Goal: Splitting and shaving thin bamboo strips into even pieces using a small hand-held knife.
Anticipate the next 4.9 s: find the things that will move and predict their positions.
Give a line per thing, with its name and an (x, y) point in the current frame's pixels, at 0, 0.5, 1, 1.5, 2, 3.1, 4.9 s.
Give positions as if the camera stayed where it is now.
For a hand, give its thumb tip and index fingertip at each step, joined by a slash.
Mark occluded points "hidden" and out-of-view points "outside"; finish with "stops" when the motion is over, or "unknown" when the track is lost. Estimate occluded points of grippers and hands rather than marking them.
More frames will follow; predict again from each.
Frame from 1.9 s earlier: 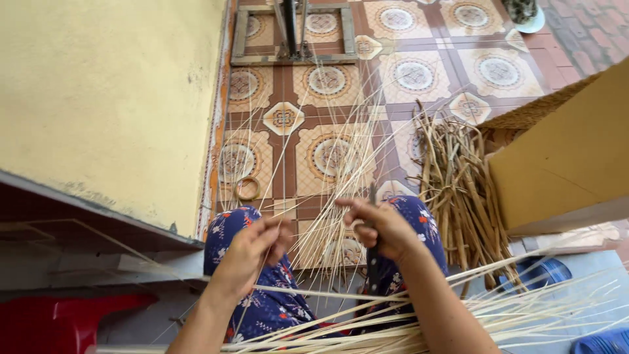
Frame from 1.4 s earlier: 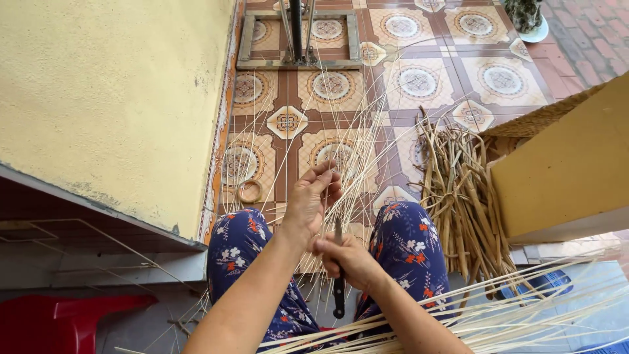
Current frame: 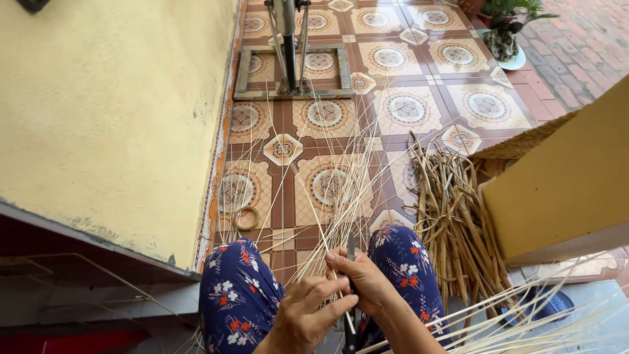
black-handled knife: (350, 293) (378, 296) (364, 320) (362, 321) (363, 320) (366, 317) (373, 309)
thin pale bamboo strip: (331, 261) (340, 272) (345, 277) (341, 278) (343, 276) (350, 277) (365, 267)
left hand: (340, 304)/(351, 291) (340, 279)/(338, 259) (343, 291)/(343, 266) (343, 290)/(340, 268) (343, 291)/(341, 266) (337, 287)/(338, 269) unknown
right hand: (331, 253)/(334, 265) (386, 263)/(360, 240) (365, 304)/(353, 271) (364, 303)/(353, 273) (365, 307)/(354, 273) (368, 304)/(358, 271) (361, 293)/(359, 260)

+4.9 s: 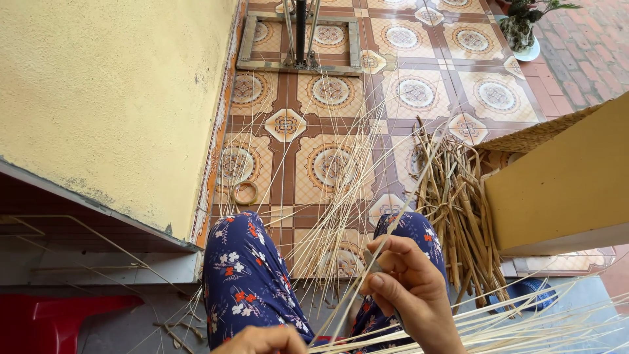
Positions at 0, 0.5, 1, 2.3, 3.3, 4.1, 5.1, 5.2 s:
black-handled knife: (385, 293) (370, 291) (388, 285) (391, 279) (380, 283) (395, 267) (409, 249) (416, 243)
thin pale bamboo strip: (378, 251) (373, 249) (374, 254) (375, 249) (358, 254) (377, 237) (384, 225) (390, 220)
right hand: (374, 276)/(373, 243) (363, 281)/(362, 251) (379, 264)/(374, 241) (382, 257)/(379, 234) (368, 260)/(363, 240) (385, 242)/(383, 227) (403, 221)/(402, 210) (412, 214)/(412, 203)

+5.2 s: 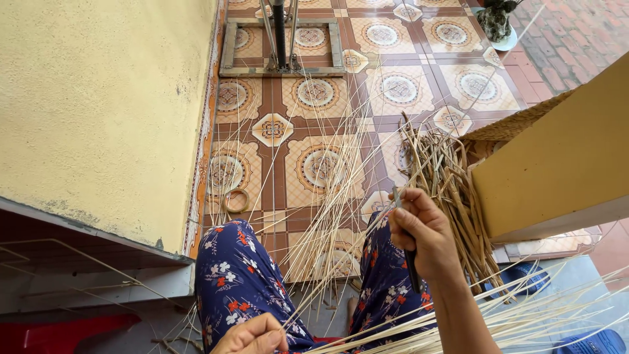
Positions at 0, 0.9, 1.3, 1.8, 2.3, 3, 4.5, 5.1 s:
black-handled knife: (405, 239) (439, 231) (338, 280) (437, 177) (475, 149) (496, 112) hidden (361, 244)
thin pale bamboo strip: (378, 218) (324, 211) (306, 240) (284, 179) (260, 163) (285, 194) (250, 231) (337, 200)
left hand: (275, 332)/(279, 343) (242, 304)/(249, 306) (300, 243)/(304, 242) (283, 209)/(288, 199) (249, 202)/(259, 190) (285, 221)/(293, 211) (120, 310)/(136, 302) (331, 173)/(327, 153)
right hand: (399, 210)/(398, 200) (451, 186)/(442, 184) (314, 246)/(306, 240) (431, 145)/(429, 143) (475, 119)/(479, 113) (500, 75)/(505, 67) (366, 204)/(356, 199) (342, 198)/(337, 204)

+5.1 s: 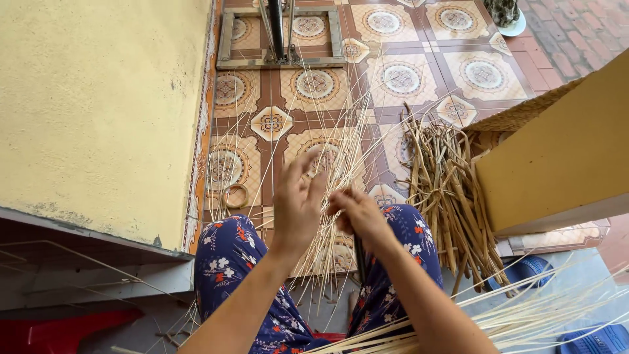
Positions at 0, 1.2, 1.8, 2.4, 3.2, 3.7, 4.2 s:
black-handled knife: (357, 241) (427, 246) (409, 221) (343, 269) (355, 269) (360, 285) (369, 300)
thin pale bamboo strip: hidden hidden (437, 166) (314, 216) (328, 227) stops
left hand: (324, 170)/(319, 150) (306, 264)/(312, 264) (254, 280)/(267, 282) (313, 183)/(318, 173) (326, 238)/(324, 229) (322, 233)/(319, 224) (328, 236)/(325, 226)
right hand: (337, 194)/(333, 201) (413, 201)/(387, 212) (421, 173)/(411, 175) (315, 249)/(315, 256) (344, 218)/(334, 227) (352, 232)/(331, 231) (368, 278)/(344, 255)

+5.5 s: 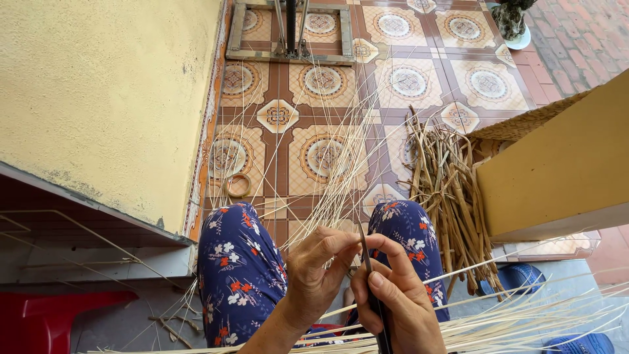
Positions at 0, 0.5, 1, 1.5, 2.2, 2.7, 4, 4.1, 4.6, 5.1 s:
black-handled knife: (374, 290) (379, 292) (379, 294) (378, 296) (376, 295) (385, 293) (382, 277) (386, 274) (366, 277) (377, 274)
thin pale bamboo strip: (358, 243) (363, 248) (363, 251) (365, 254) (365, 255) (373, 253) (376, 249) (381, 247) (372, 246) (373, 248)
left hand: (359, 245)/(357, 234) (363, 253)/(362, 244) (365, 257)/(362, 244) (366, 260)/(364, 248) (363, 261)/(361, 248) (363, 259)/(365, 243) (315, 292)/(308, 313) (311, 299)/(304, 321) (345, 268)/(349, 281) (320, 294)/(322, 308)
right hand: (376, 273)/(366, 239) (385, 280)/(369, 245) (387, 284)/(373, 249) (384, 290)/(372, 251) (380, 284)/(370, 251) (390, 280)/(379, 250) (376, 264)/(371, 244) (380, 260)/(374, 240) (360, 271)/(356, 250) (370, 263)/(363, 250)

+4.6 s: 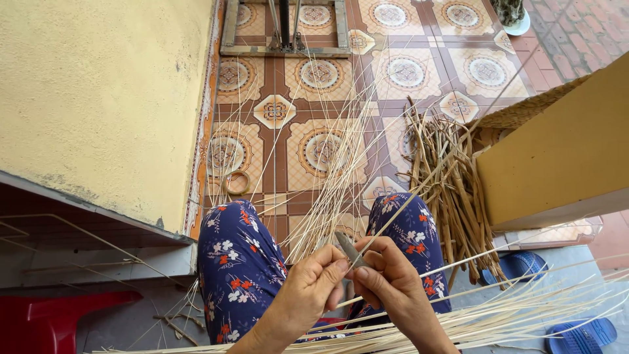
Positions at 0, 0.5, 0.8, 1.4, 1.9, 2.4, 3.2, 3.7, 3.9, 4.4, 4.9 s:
black-handled knife: (366, 273) (377, 270) (386, 267) (367, 267) (389, 253) (363, 263) (392, 247) (402, 241) (403, 240) (406, 237) (415, 230)
thin pale bamboo strip: (371, 242) (372, 244) (376, 243) (369, 240) (378, 235) (361, 243) (379, 229) (388, 224) (383, 225) (356, 237) (295, 222)
left hand: (345, 265)/(349, 278) (321, 291)/(323, 305) (296, 308)/(298, 321) (339, 273)/(343, 288) (290, 315)/(292, 330) (339, 261)/(347, 273) (297, 296)/(304, 306) (293, 295)/(299, 308) (267, 306)/(273, 317) (199, 321)/(204, 328) (114, 306)/(131, 311)
right hand: (360, 268)/(356, 247) (369, 259)/(363, 246) (381, 249)/(375, 240) (364, 256)/(358, 248) (385, 237)/(380, 233) (358, 254)/(353, 248) (387, 229)/(382, 227) (399, 222)/(396, 220) (400, 219)/(393, 215) (404, 217)/(398, 215) (419, 211)/(411, 205)

